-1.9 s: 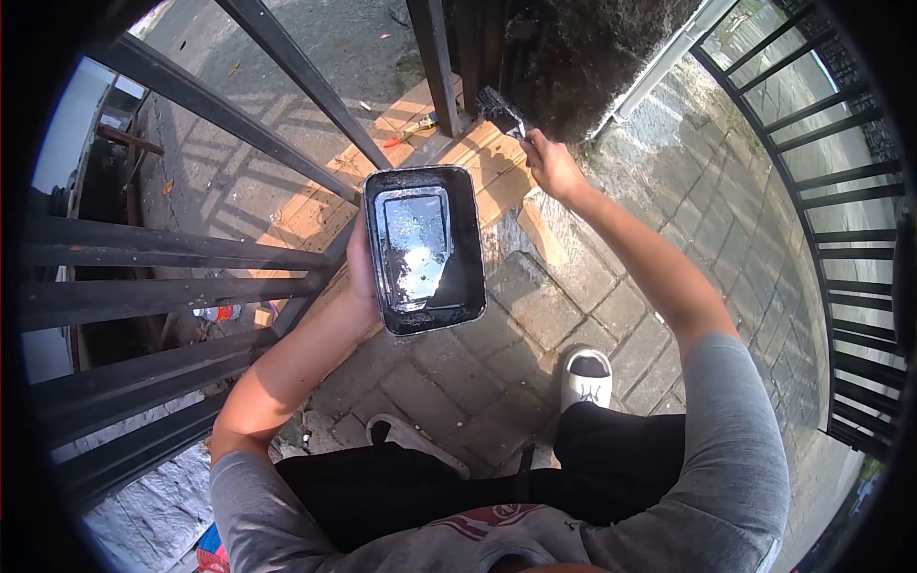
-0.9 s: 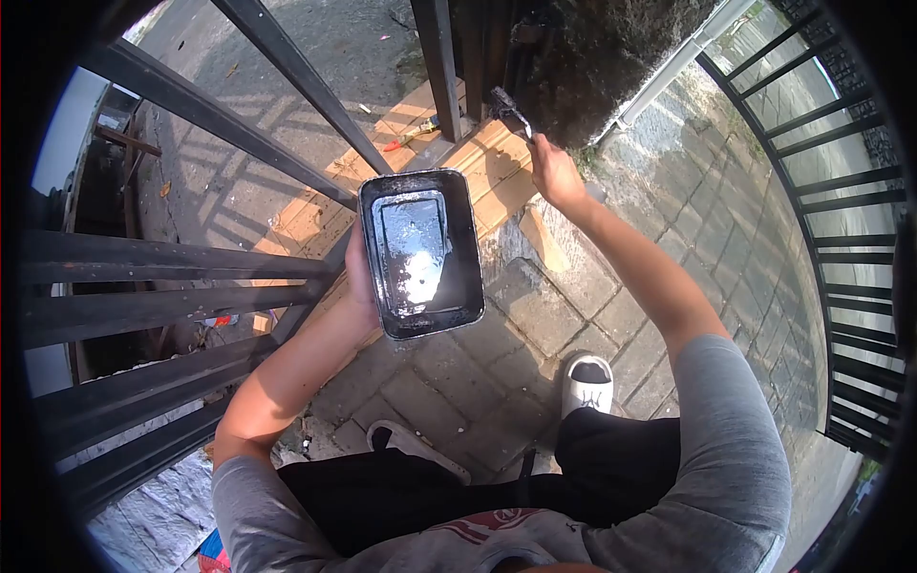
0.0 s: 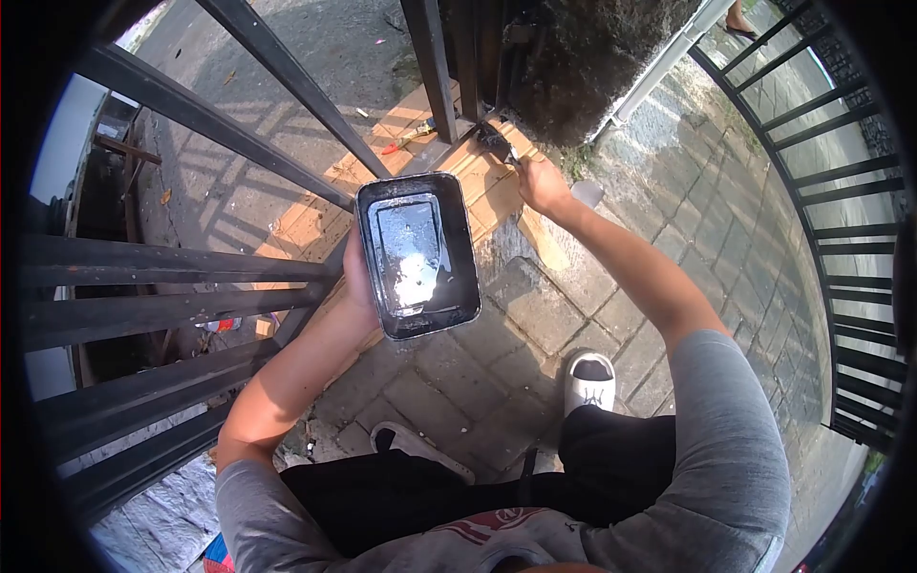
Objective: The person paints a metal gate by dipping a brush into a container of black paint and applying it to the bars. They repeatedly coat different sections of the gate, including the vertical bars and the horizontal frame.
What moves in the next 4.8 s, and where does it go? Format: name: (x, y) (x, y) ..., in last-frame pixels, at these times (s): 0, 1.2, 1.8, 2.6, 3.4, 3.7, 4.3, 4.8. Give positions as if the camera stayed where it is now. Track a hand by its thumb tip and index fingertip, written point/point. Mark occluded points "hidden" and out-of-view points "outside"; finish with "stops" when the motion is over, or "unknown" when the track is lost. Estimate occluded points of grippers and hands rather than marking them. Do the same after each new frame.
black rectangular paint container: (418, 256) (419, 254) (419, 256) hidden (423, 255) (423, 257) (423, 258) (450, 236)
paint-stained paintbrush: (506, 155) (501, 154) (500, 147) (519, 117) (512, 115) (508, 100) (537, 145) (504, 238)
right hand: (519, 169)/(523, 162) (509, 167)/(517, 175) (509, 153)/(503, 167) (527, 131)/(531, 122) (534, 123)/(526, 119) (531, 118)/(520, 106) (554, 138)/(552, 129) (544, 263)/(536, 246)

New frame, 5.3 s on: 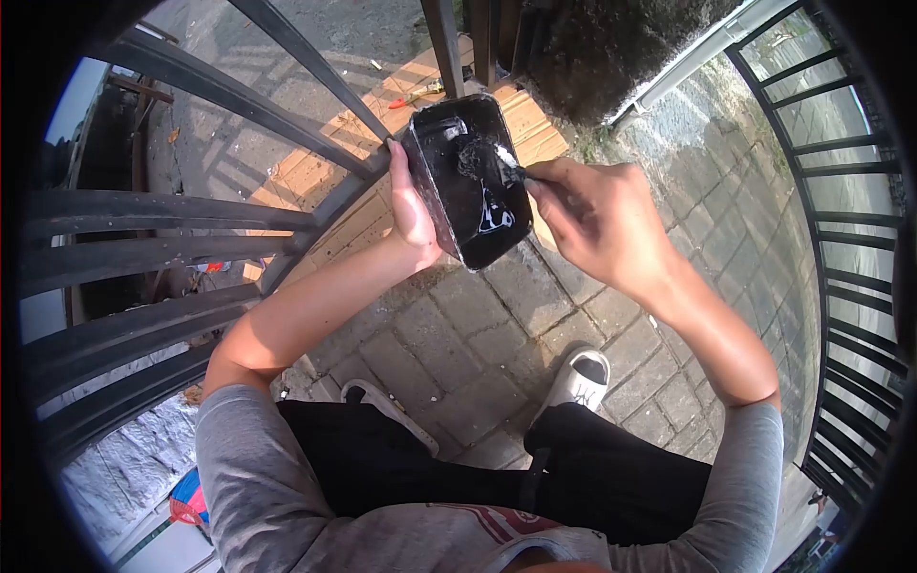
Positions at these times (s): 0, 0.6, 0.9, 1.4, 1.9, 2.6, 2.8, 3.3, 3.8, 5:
black rectangular paint container: (468, 180) (455, 241) (447, 314) (478, 256) (462, 263) (454, 245) (462, 244) (462, 245) (411, 212) (400, 224)
paint-stained paintbrush: (509, 169) (576, 81) (577, 56) (543, 62) (554, 58) (541, 70) outside (571, 5) (569, 5) outside
left hand: (380, 137)/(468, 129) (375, 191)/(453, 186) (395, 243)/(464, 234) (417, 200)/(477, 196) (403, 203)/(471, 209) (401, 188)/(473, 196) (409, 186)/(479, 194) (411, 191)/(479, 193) (356, 173)/(430, 159) (338, 184)/(409, 170)
right hand: (538, 194)/(534, 174) (600, 84)/(590, 86) (594, 68)/(582, 59) (558, 63)/(544, 70) (572, 61)/(562, 69) (550, 66)/(543, 78) (590, 2)/(575, 7) (591, 16)/(580, 19) (585, 11)/(573, 17) outside

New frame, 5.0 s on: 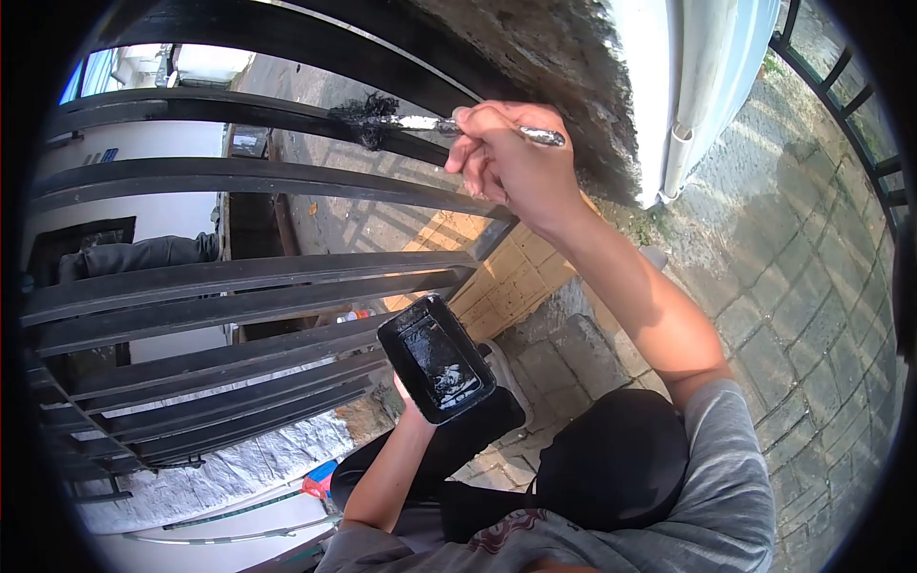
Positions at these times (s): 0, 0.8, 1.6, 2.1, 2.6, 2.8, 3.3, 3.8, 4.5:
black rectangular paint container: (437, 360) (439, 356) (388, 364) (346, 364) (343, 346) (341, 342) (347, 353) (336, 363) (335, 358)
paint-stained paintbrush: (437, 126) (381, 100) (271, 144) (287, 174) (294, 183) (335, 198) hidden hidden hidden
left hand: (400, 342)/(444, 323) (406, 340)/(444, 321) (330, 351)/(382, 304) (296, 355)/(327, 311) (296, 338)/(316, 303) (293, 336)/(312, 298) (300, 340)/(321, 302) (293, 344)/(300, 311) unknown
right hand: (460, 110)/(462, 145) (408, 86)/(407, 123) (331, 175)/(271, 149) (338, 203)/(270, 176) (352, 231)/(287, 214) (377, 236)/(335, 214) unknown

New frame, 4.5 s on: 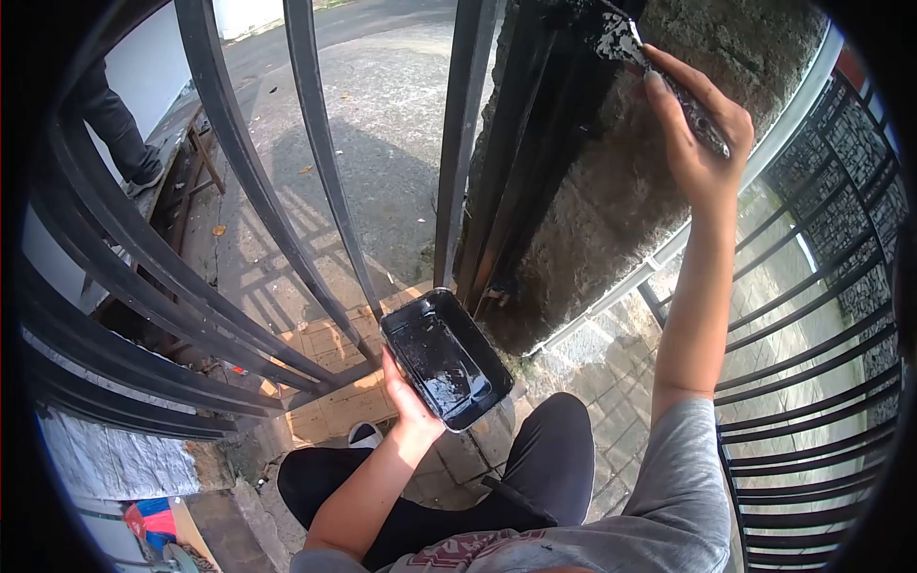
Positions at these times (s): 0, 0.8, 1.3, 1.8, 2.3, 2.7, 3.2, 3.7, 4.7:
black rectangular paint container: (440, 360) (446, 355) (443, 355) (435, 360) (444, 360) (443, 361) (447, 360) (460, 358) (446, 374)
paint-stained paintbrush: (638, 57) (670, 46) (671, 30) (647, 63) (622, 77) (653, 95) (639, 56) (660, 28) (592, 142)
right hand: (651, 79)/(648, 48) (671, 87)/(675, 51) (685, 66)/(684, 28) (657, 101)/(661, 63) (629, 117)/(634, 80) (659, 121)/(660, 93) (663, 67)/(640, 51) (700, 42)/(657, 19) (615, 141)/(588, 124)

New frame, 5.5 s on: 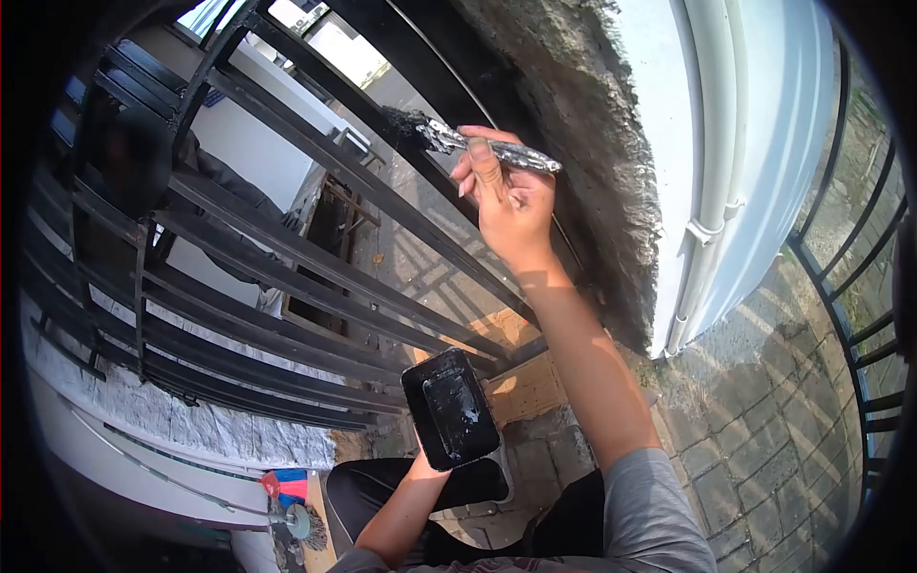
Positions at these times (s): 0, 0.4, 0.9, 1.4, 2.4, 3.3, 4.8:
black rectangular paint container: (450, 410) (484, 406) (477, 416) (477, 414) (412, 413) (404, 413) (404, 444)
paint-stained paintbrush: (466, 143) (465, 119) (487, 128) (505, 197) (517, 200) (530, 207) (552, 255)
left hand: (437, 393)/(467, 376) (473, 388)/(503, 373) (454, 396)/(495, 382) (468, 402)/(493, 386) (403, 405)/(422, 389) (394, 404)/(415, 388) (392, 434)/(410, 416)
right hand: (470, 142)/(457, 135) (454, 117)/(441, 112) (472, 112)/(461, 137) (494, 194)/(495, 194) (504, 172)/(518, 202) (526, 174)/(522, 208) (549, 232)/(547, 263)

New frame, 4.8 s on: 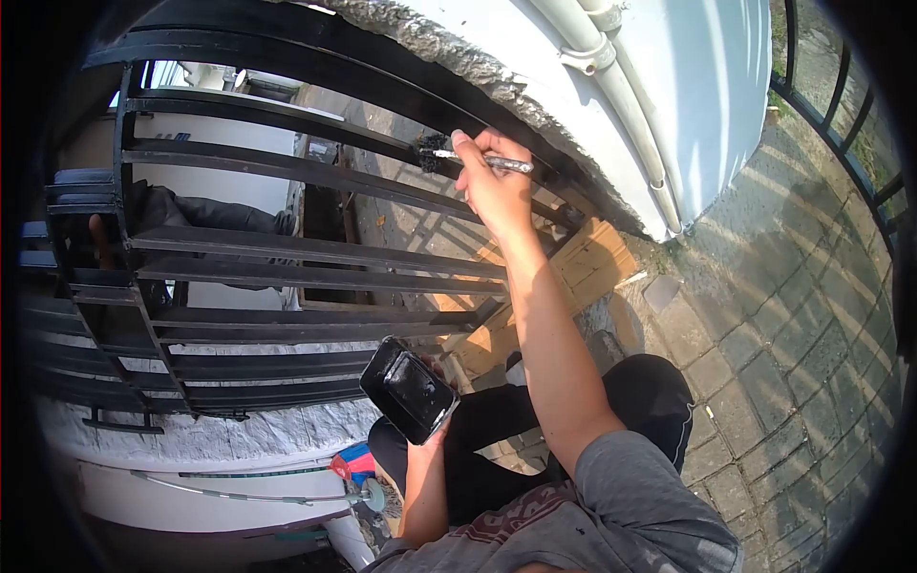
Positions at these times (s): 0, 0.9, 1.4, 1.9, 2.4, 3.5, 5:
black rectangular paint container: (410, 390) (420, 379) (448, 337) (452, 327) (474, 327) (487, 318) (488, 318)
paint-stained paintbrush: (470, 158) (469, 168) (379, 327) (427, 354) (429, 354) (225, 210) (130, 202)
left hand: (395, 383)/(408, 361) (393, 376)/(413, 352) (408, 319)/(440, 300) (418, 314)/(448, 294) (434, 303)/(476, 291) (448, 287)/(488, 282) (449, 289)/(487, 283)
right hand: (458, 135)/(468, 167) (463, 145)/(480, 180) (372, 325)/(378, 309) (426, 366)/(429, 353) (421, 360)/(438, 346) (241, 219)/(219, 211) (146, 205)/(142, 206)

